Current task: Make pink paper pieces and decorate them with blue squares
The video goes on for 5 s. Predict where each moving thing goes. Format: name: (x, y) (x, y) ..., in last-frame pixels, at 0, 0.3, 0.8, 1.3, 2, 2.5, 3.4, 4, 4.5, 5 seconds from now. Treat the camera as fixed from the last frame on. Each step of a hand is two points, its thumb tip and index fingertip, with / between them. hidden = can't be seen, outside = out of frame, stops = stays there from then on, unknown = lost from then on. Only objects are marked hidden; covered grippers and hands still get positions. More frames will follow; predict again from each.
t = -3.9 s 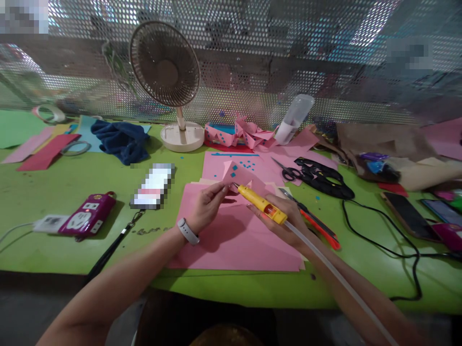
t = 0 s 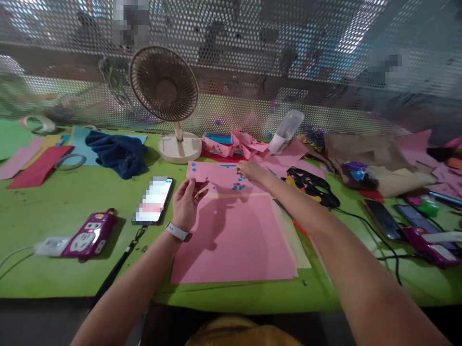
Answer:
folded pink paper boat: (212, 176) (211, 175) (213, 175) (214, 177) (215, 177) (218, 179) (237, 195) stops
left hand: (197, 179)/(197, 183) (196, 179)/(197, 182) (198, 180)/(198, 183) (199, 180)/(199, 183) (200, 180)/(200, 184) (204, 183)/(205, 187) (229, 203)/(223, 204) (233, 207)/(229, 206) (234, 207)/(229, 205) (236, 209)/(232, 204)
right hand: (243, 171)/(240, 174) (242, 173)/(238, 173) (241, 174)/(237, 172) (250, 170)/(247, 170) (246, 173)/(246, 173) (249, 173)/(249, 174) (240, 205)/(239, 204) (238, 205)/(238, 206) stops

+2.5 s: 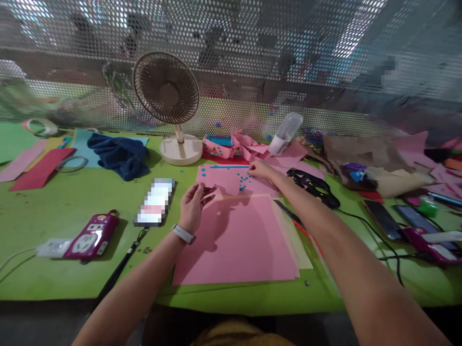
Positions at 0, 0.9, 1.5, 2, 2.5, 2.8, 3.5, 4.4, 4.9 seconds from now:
folded pink paper boat: (219, 180) (238, 196) stops
left hand: (205, 184)/(206, 188) (231, 203)/(224, 205) (234, 207)/(230, 207) (235, 207)/(230, 205) (237, 209)/(233, 204) stops
right hand: (249, 174)/(249, 175) (241, 205)/(240, 204) (239, 206)/(239, 206) (239, 206)/(238, 206) (242, 206)/(239, 208) (239, 205)/(238, 206) (238, 207)/(236, 208) (244, 204)/(243, 207) (238, 206)/(239, 209)

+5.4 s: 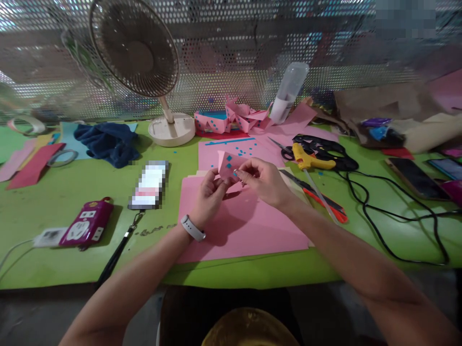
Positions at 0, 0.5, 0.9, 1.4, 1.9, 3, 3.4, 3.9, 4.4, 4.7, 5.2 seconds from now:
folded pink paper boat: (232, 165) (233, 166) (232, 166) (232, 167) (235, 170) (241, 176) (239, 179) (238, 177) (236, 176) (234, 171) (226, 161)
small blue paper square: hidden hidden hidden (230, 175) (231, 176) (235, 181) (234, 183) (232, 182) (232, 181) (230, 177) (209, 166)
left hand: (234, 179)/(228, 173) (233, 180)/(228, 173) (234, 179)/(229, 178) (233, 178)/(229, 176) (233, 177)/(228, 179) (227, 173)/(223, 166) (229, 173)/(228, 183) (228, 172)/(227, 182) (228, 173)/(228, 179) (221, 171)/(221, 174) (202, 160)/(201, 165)
right hand: (234, 171)/(241, 175) (232, 172)/(237, 176) (232, 173)/(235, 178) (234, 172)/(236, 178) (239, 163)/(241, 166) (241, 165)/(241, 169) (241, 166)/(240, 166) (245, 162)/(246, 161) (237, 171)/(236, 175) (245, 162)/(244, 161) (247, 155)/(248, 148)

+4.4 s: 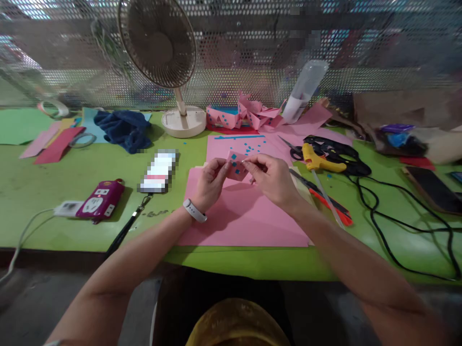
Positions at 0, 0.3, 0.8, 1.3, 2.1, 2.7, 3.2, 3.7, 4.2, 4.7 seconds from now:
folded pink paper boat: (242, 167) (240, 162) (233, 153) (238, 154) (235, 154) (247, 154) (238, 155) (235, 159) (243, 162) (262, 147)
small blue paper square: (238, 172) (236, 168) (216, 156) (227, 154) (233, 145) (250, 134) (235, 142) (231, 147) (240, 139) (266, 123)
left hand: (234, 163)/(234, 169) (228, 161)/(228, 164) (210, 148)/(209, 155) (212, 147)/(216, 149) (234, 163)/(230, 174) (231, 163)/(229, 166) (235, 165)/(235, 168) (235, 165)/(236, 169) (237, 171)/(236, 172) (184, 134)/(186, 152)
right hand: (243, 162)/(242, 167) (252, 153)/(251, 152) (255, 148)/(256, 142) (249, 153)/(247, 159) (237, 163)/(241, 175) (254, 147)/(256, 164) (243, 156)/(239, 165) (242, 159)/(239, 171) (251, 152)/(248, 163) (272, 137)/(268, 149)

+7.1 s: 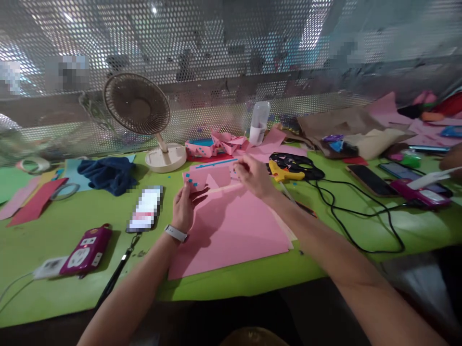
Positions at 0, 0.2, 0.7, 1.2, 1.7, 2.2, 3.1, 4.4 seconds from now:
folded pink paper boat: (209, 180) (212, 187) (213, 194) (216, 198) stops
small blue paper square: (195, 185) (198, 188) (201, 192) (203, 199) (206, 207) stops
left hand: (191, 181)/(197, 189) (194, 182)/(201, 190) (193, 179)/(203, 198) (193, 182)/(202, 206) (193, 182)/(191, 200) (195, 183)/(194, 198) (229, 207)/(239, 208) (240, 218)/(235, 192)
right hand: (235, 164)/(237, 170) (242, 149)/(246, 160) (351, 88)/(348, 118) (329, 115)/(334, 127) (226, 168)/(225, 169) (229, 166)/(228, 167) (242, 205)/(241, 208) (238, 214)/(240, 214)

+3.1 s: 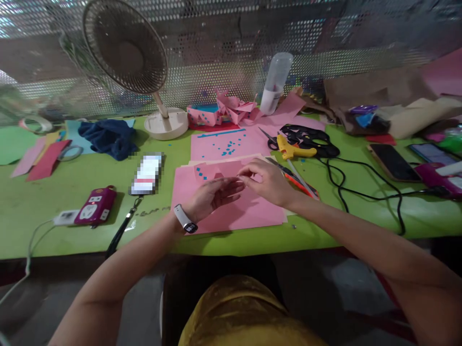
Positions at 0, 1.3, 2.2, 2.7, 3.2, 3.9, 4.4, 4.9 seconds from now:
yellow hot glue gun: (289, 149) (289, 149) (289, 149) (289, 149) (289, 149) (289, 147) (289, 146) (283, 133)
folded pink paper boat: (217, 173) (217, 173) (217, 173) (217, 173) (217, 173) (217, 173) (220, 165) (213, 164)
small blue paper square: (205, 178) (205, 178) (205, 178) (205, 178) (205, 178) (205, 178) (206, 167) (199, 163)
small blue paper square: hidden (236, 188) (237, 185) (236, 183) (250, 165) stops
left hand: (228, 179)/(237, 180) (237, 190)/(235, 164) (237, 187)/(232, 162) (238, 186)/(235, 161) (226, 186)/(226, 176) (231, 173)/(230, 173) (236, 166)/(234, 174) (222, 165)/(219, 160)
right hand: (241, 177)/(239, 180) (236, 186)/(238, 186) (240, 184)/(241, 187) (239, 181)/(242, 184) (254, 166)/(255, 171) (304, 154)/(296, 141) (297, 153)/(295, 141) (272, 146)/(271, 144)

